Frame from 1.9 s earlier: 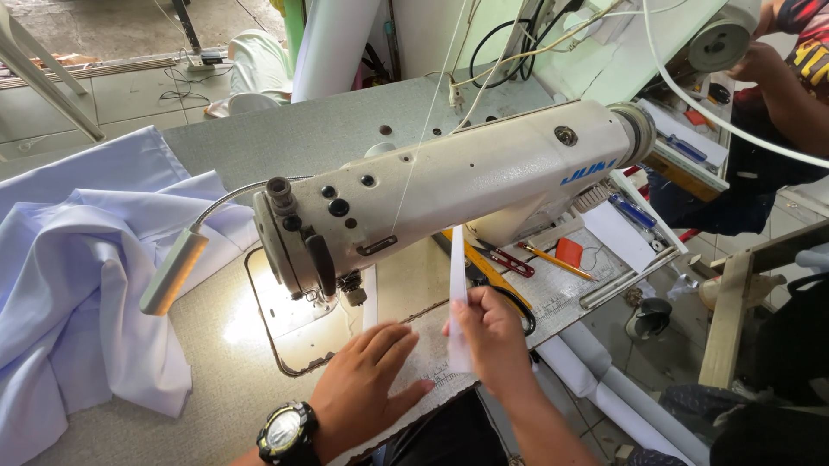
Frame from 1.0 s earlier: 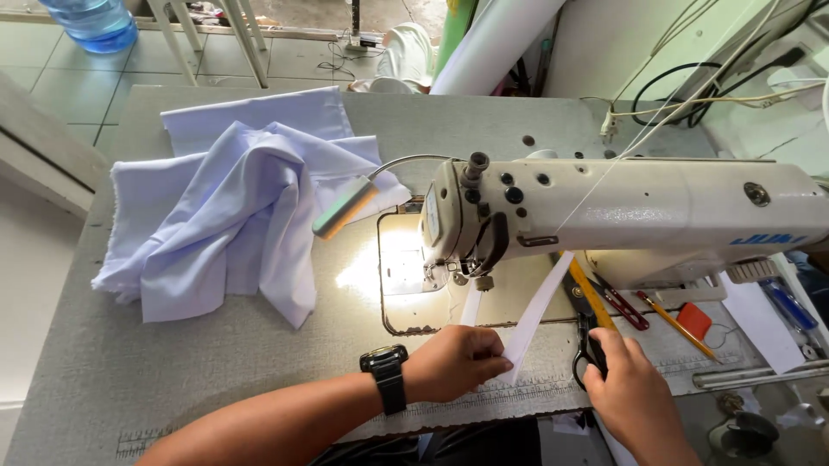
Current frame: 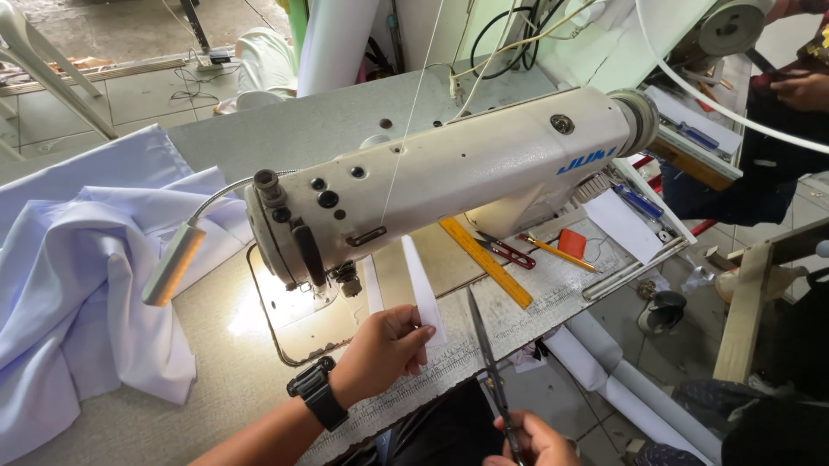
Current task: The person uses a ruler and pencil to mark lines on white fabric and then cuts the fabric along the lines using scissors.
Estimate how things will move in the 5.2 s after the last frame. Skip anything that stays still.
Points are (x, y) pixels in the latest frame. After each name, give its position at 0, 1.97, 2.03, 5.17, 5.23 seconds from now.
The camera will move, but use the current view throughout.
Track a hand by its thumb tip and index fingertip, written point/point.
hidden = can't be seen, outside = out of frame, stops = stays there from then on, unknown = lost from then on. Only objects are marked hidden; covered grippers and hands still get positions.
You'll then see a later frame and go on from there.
narrow white fabric strip: (425, 291) (410, 291) stops

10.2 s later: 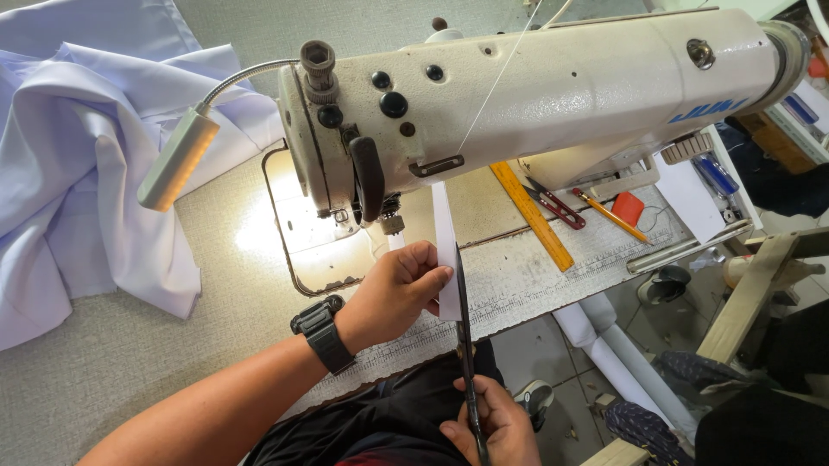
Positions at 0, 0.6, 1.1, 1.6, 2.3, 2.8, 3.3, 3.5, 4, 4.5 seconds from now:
narrow white fabric strip: (446, 249) (445, 247) (444, 248) (446, 257) (448, 260) (448, 271) (450, 287) (450, 287) (450, 298) (452, 305)

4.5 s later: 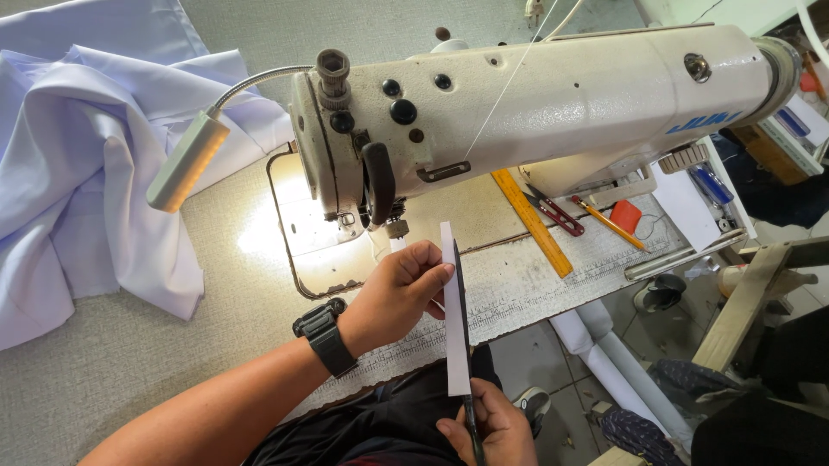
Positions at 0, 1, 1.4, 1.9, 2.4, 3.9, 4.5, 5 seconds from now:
narrow white fabric strip: (455, 309) (452, 323) (450, 330) (451, 335) (418, 326) (448, 254) (413, 256) (425, 262)
large black tailor's scissors: (468, 360) (465, 357) (459, 359) (461, 353) (504, 326) (516, 229) stops
left hand: (449, 266)/(440, 283) (451, 264)/(443, 280) (445, 257)/(440, 273) (448, 260)/(441, 277) (441, 252)/(436, 265) (448, 275)/(449, 261) (411, 243)/(399, 214) (428, 286)/(417, 247)
right hand: (440, 419)/(453, 385) (436, 415)/(450, 386) (432, 418)/(445, 388) (435, 410)/(448, 378) (481, 367)/(510, 293) (461, 206)/(460, 203) (433, 193)/(438, 205) (407, 198)/(418, 206)

